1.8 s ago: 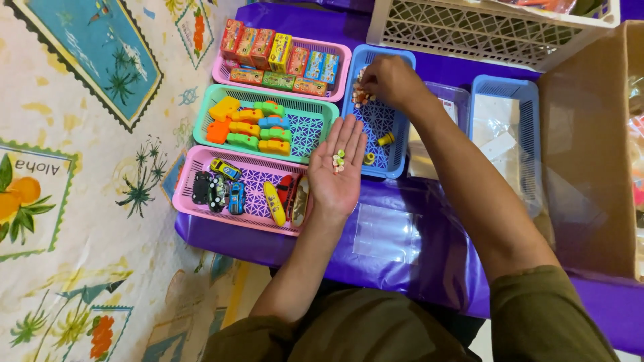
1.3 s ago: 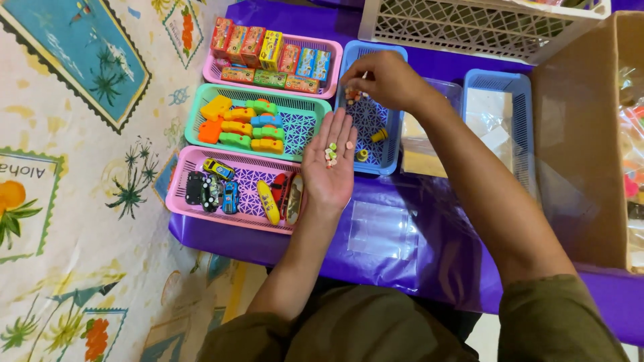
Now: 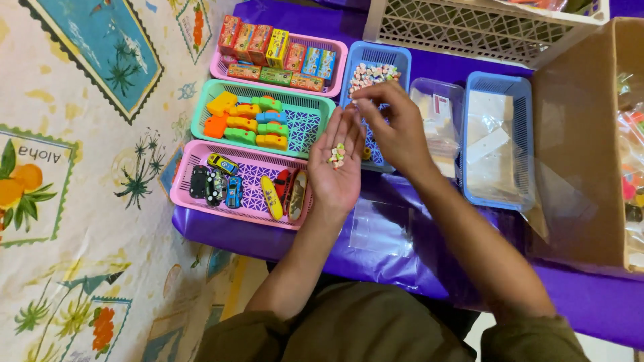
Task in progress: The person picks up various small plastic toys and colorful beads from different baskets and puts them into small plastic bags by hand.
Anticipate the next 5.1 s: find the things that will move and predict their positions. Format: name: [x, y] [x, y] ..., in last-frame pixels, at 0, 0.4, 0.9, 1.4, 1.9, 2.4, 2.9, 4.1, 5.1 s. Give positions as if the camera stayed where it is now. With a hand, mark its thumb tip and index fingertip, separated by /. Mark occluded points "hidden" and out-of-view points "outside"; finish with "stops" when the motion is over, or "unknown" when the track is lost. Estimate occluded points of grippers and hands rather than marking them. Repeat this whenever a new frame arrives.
small clear plastic bag: [380, 228] [380, 228] [380, 228] [380, 228] [401, 232] [403, 244] [405, 235] [411, 236] [411, 234]
handful of colorful beads: [337, 155] [361, 187] [393, 230] hidden hidden hidden hidden hidden hidden
left hand: [326, 135]/[339, 111] [437, 184]/[444, 146] [401, 183]/[432, 149] [395, 237]/[399, 222] [394, 231]/[391, 229] [401, 237]/[400, 233] [405, 225]/[405, 218] stops
right hand: [361, 108]/[357, 99] [414, 159]/[387, 148] [399, 195]/[383, 202] [420, 244]/[409, 253] [413, 243]/[408, 236] [419, 252]/[414, 252] [421, 237]/[417, 235] [426, 242]/[429, 240] [427, 237]/[426, 233]

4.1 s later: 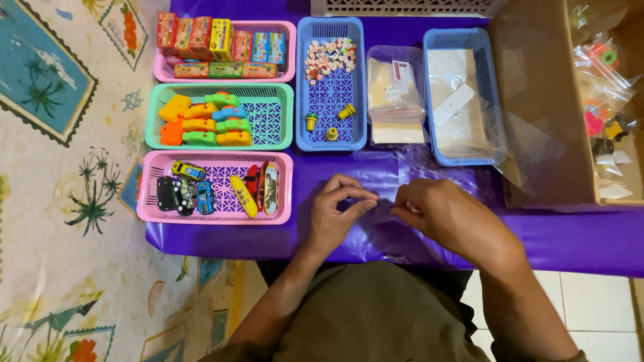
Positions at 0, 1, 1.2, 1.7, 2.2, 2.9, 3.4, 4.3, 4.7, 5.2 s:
small clear plastic bag: [382, 209] [382, 207] [382, 210] [381, 204] [413, 230] [412, 222] [390, 204] [381, 188] [381, 190] [369, 171]
handful of colorful beads: hidden hidden [376, 209] [385, 217] [393, 226] [395, 219] [383, 212] [360, 199] [357, 197] [348, 180]
small green bead: hidden hidden hidden hidden hidden [434, 259] [417, 213] [358, 198] [357, 199] [346, 179]
left hand: [377, 202]/[376, 196] [375, 204]/[373, 197] [374, 203]/[373, 198] [373, 203]/[371, 196] [396, 220]/[396, 214] [394, 220]/[394, 213] [378, 208]/[376, 203] [353, 186]/[355, 187] [348, 185]/[353, 185] [336, 176]/[340, 176]
right hand: [397, 213]/[400, 210] [397, 207]/[395, 203] [390, 210]/[388, 205] [393, 195]/[387, 194] [436, 286]/[421, 274] [433, 266]/[435, 253] [427, 209]/[418, 207] [405, 190]/[401, 193] [414, 197]/[421, 171] [349, 202]/[369, 192]

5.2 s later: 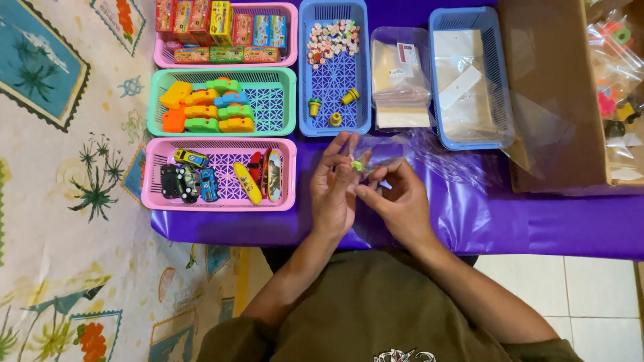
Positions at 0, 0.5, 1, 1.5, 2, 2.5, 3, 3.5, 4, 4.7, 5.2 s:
small clear plastic bag: [380, 156] [381, 167] [384, 164] [378, 167] [380, 178] [380, 193] [382, 204] [380, 205] [378, 208] stops
handful of colorful beads: [358, 166] [378, 179] [386, 182] [375, 187] [376, 200] [376, 216] [387, 227] [379, 230] stops
small green bead: [356, 165] [381, 174] [380, 182] [368, 188] [367, 200] hidden hidden hidden hidden hidden hidden
left hand: [347, 162]/[351, 162] [366, 176]/[355, 145] [377, 181]/[378, 169] [361, 172]/[364, 164] [373, 183]/[376, 171] [370, 200]/[364, 175] [364, 213]/[345, 169] [369, 203]/[351, 163] [357, 195]/[346, 155] stops
right hand: [359, 188]/[379, 178] [399, 164]/[405, 163] [402, 174]/[405, 169] [399, 180]/[402, 177] [393, 190]/[393, 185] [398, 206]/[403, 191] [395, 208]/[412, 189] [399, 207]/[409, 200] [359, 184]/[357, 179] [357, 185]/[357, 179] [354, 182]/[362, 181]

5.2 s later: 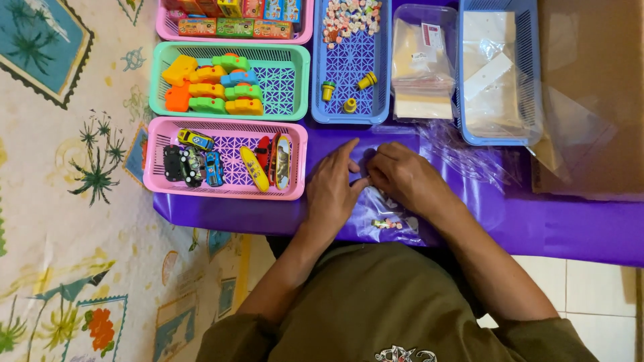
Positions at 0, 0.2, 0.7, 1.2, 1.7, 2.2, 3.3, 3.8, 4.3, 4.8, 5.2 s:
right hand: [367, 172]/[376, 172] [370, 173]/[376, 169] [431, 151]/[433, 148] [494, 154]/[496, 156] [509, 158]/[506, 148] [541, 178]/[517, 165] [529, 196]/[507, 190] [505, 184]/[520, 190] [521, 154]/[526, 156] [491, 156]/[488, 159] [527, 147]/[535, 149]

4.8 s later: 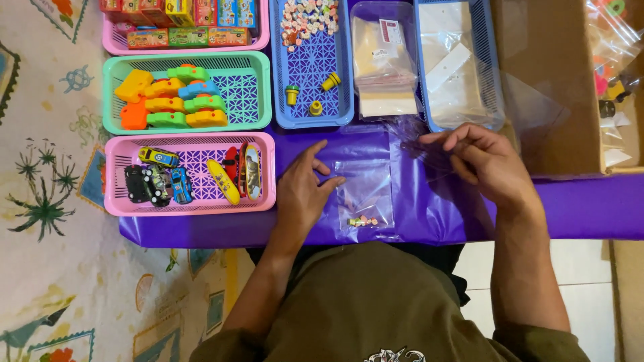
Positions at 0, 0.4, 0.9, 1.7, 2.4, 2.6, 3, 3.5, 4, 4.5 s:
left hand: [344, 181]/[325, 143] [343, 181]/[324, 142] [342, 182]/[323, 143] [343, 181]/[324, 143] [348, 182]/[336, 146] [349, 183]/[341, 154] [350, 185]/[343, 161] [345, 183]/[344, 168] [338, 183]/[345, 172] [334, 183]/[340, 185]
right hand: [454, 147]/[451, 150] [487, 135]/[494, 137] [432, 156]/[439, 155] [456, 146]/[469, 129] [385, 176]/[380, 156] [375, 180]/[375, 156] [375, 185]/[377, 170] [376, 181]/[372, 167] [378, 178]/[374, 175] [380, 178]/[377, 181]

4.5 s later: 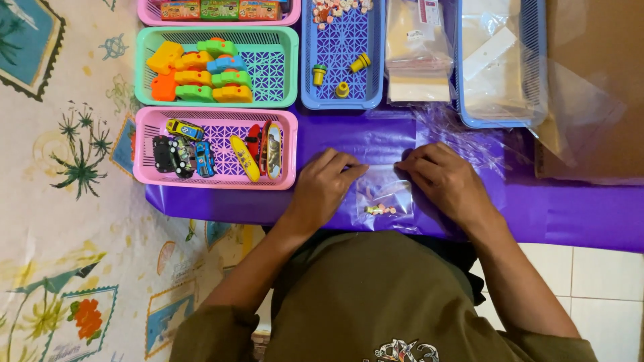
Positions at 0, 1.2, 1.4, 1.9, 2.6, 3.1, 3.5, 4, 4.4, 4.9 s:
left hand: [357, 168]/[362, 171] [360, 174]/[361, 174] [360, 175]/[361, 173] [366, 172]/[358, 174] [355, 181]/[359, 174] [347, 186]/[363, 168] [360, 190]/[376, 174] [362, 192]/[378, 177] [353, 190]/[370, 174] [361, 192]/[378, 172]
right hand: [405, 167]/[402, 170] [406, 175]/[403, 174] [406, 175]/[404, 176] [409, 176]/[405, 175] [421, 179]/[405, 175] [423, 178]/[405, 168] [417, 184]/[392, 175] [410, 184]/[385, 177] [423, 185]/[396, 173] [419, 188]/[391, 176]

